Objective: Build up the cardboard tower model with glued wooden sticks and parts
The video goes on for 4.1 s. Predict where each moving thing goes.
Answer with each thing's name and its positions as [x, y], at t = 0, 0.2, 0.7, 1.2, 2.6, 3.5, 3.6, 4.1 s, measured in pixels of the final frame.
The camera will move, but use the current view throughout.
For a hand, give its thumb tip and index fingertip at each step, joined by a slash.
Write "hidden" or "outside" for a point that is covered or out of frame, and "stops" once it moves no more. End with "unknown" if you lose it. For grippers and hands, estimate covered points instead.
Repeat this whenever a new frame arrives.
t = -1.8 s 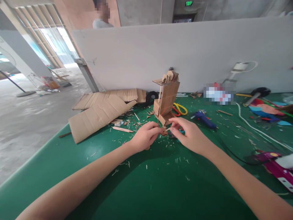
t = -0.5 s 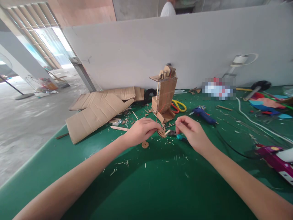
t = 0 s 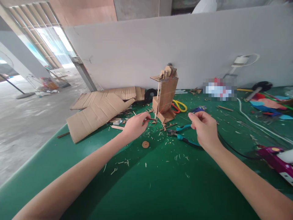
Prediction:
cardboard disc with short wooden axle: [153, 119] [147, 110] [148, 111] [164, 130] [164, 132] [166, 129] [167, 128] [162, 126]
left hand: [147, 120]/[150, 120] [146, 114]/[144, 114] [143, 114]/[144, 113] [157, 127]/[161, 129] [160, 133]/[163, 135] [149, 107]/[151, 116] [163, 127]/[162, 121] [165, 133]/[165, 123]
right hand: [190, 113]/[193, 119] [191, 113]/[193, 118] [192, 120]/[190, 105] [173, 133]/[166, 127] [169, 136]/[163, 134] [174, 127]/[174, 130] [175, 126]/[174, 129] [175, 126]/[179, 130]

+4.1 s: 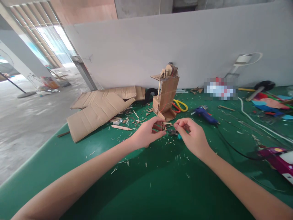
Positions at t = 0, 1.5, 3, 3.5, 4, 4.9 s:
cardboard disc with short wooden axle: [163, 126] [166, 130] [167, 130] [167, 131] [167, 131] [166, 129]
left hand: [166, 133]/[166, 123] [168, 137]/[169, 126] [172, 139]/[169, 129] [174, 139]/[170, 131] [174, 139]/[171, 132] [171, 141]/[169, 120]
right hand: [176, 125]/[180, 129] [171, 128]/[174, 130] [172, 128]/[176, 129] [173, 127]/[175, 128] [172, 128]/[176, 130] [172, 128]/[172, 128]

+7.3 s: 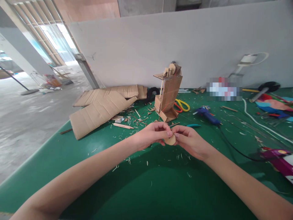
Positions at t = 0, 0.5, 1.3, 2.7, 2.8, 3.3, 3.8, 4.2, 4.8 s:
cardboard disc with short wooden axle: [170, 139] [170, 139] [171, 138] [170, 135] [170, 136] [170, 137] [168, 132] stops
left hand: [175, 133]/[169, 135] [175, 132]/[170, 135] [174, 130]/[169, 134] [171, 128]/[169, 132] [172, 129]/[169, 132] [172, 130]/[169, 133] [169, 126]/[167, 126] [171, 130]/[165, 129] [171, 132]/[164, 132]
right hand: [174, 135]/[172, 135] [173, 135]/[171, 135] [174, 133]/[171, 134] [172, 131]/[172, 134] [172, 131]/[171, 134] [172, 132]/[171, 136] [174, 126]/[172, 125] [170, 132]/[169, 130] [170, 132]/[169, 133]

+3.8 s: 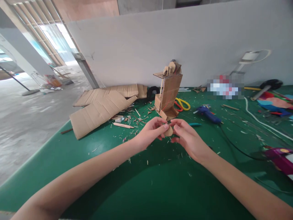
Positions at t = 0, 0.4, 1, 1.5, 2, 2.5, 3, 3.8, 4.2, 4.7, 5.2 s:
cardboard disc with short wooden axle: [168, 131] [168, 130] [169, 132] [168, 131] [170, 129] [169, 128] stops
left hand: [169, 125]/[167, 125] [171, 129]/[165, 129] [171, 131]/[165, 132] [170, 130]/[163, 127] [170, 131]/[165, 126] [161, 120]/[161, 123] [154, 110]/[152, 126] [167, 131]/[166, 127] [168, 133]/[168, 125] [169, 128]/[167, 124] [169, 129]/[166, 126]
right hand: [174, 125]/[172, 124] [170, 131]/[169, 129] [170, 131]/[169, 132] [171, 132]/[168, 132] [173, 128]/[172, 128] [175, 127]/[173, 127] [175, 127]/[172, 125] [176, 132]/[173, 131] [174, 133]/[175, 128] [174, 131]/[175, 126] [173, 131]/[174, 126]

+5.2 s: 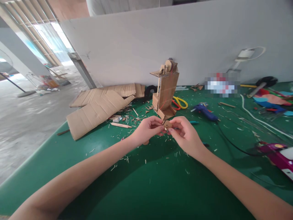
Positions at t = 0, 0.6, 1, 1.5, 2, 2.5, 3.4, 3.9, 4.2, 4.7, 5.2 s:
left hand: [166, 128]/[163, 125] [166, 130]/[166, 129] [165, 128]/[164, 130] [168, 131]/[165, 130] [166, 130]/[165, 122] [165, 130]/[168, 123] [163, 131]/[168, 123] [162, 128]/[165, 125] [162, 128]/[165, 124] [162, 128]/[165, 128] [163, 130]/[166, 120]
right hand: [170, 130]/[170, 125] [167, 131]/[166, 123] [167, 132]/[166, 125] [166, 131]/[166, 125] [167, 128]/[166, 131] [167, 128]/[168, 133] [166, 128]/[164, 132] [164, 130]/[162, 135] [165, 127]/[164, 132] [166, 129]/[164, 132] [168, 126]/[167, 130]

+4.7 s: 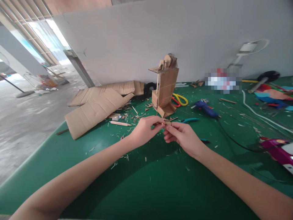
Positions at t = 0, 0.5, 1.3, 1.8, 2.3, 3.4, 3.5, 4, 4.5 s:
cardboard disc with short wooden axle: [167, 123] [166, 123] [165, 124] [166, 124] [166, 127] [165, 125] [163, 123] [161, 119] [161, 120]
left hand: [162, 125]/[164, 126] [162, 128]/[166, 117] [157, 121]/[160, 123] [167, 128]/[168, 121] [165, 131]/[168, 123] [166, 126]/[165, 123] [164, 123]/[162, 122] [161, 119]/[159, 122] [160, 119]/[159, 117]
right hand: [166, 127]/[164, 130] [168, 123]/[167, 127] [167, 126]/[167, 130] [166, 127]/[167, 132] [164, 128]/[166, 135] [175, 119]/[174, 122] [187, 112]/[186, 108] [208, 109]/[210, 103] [194, 113]/[195, 112]

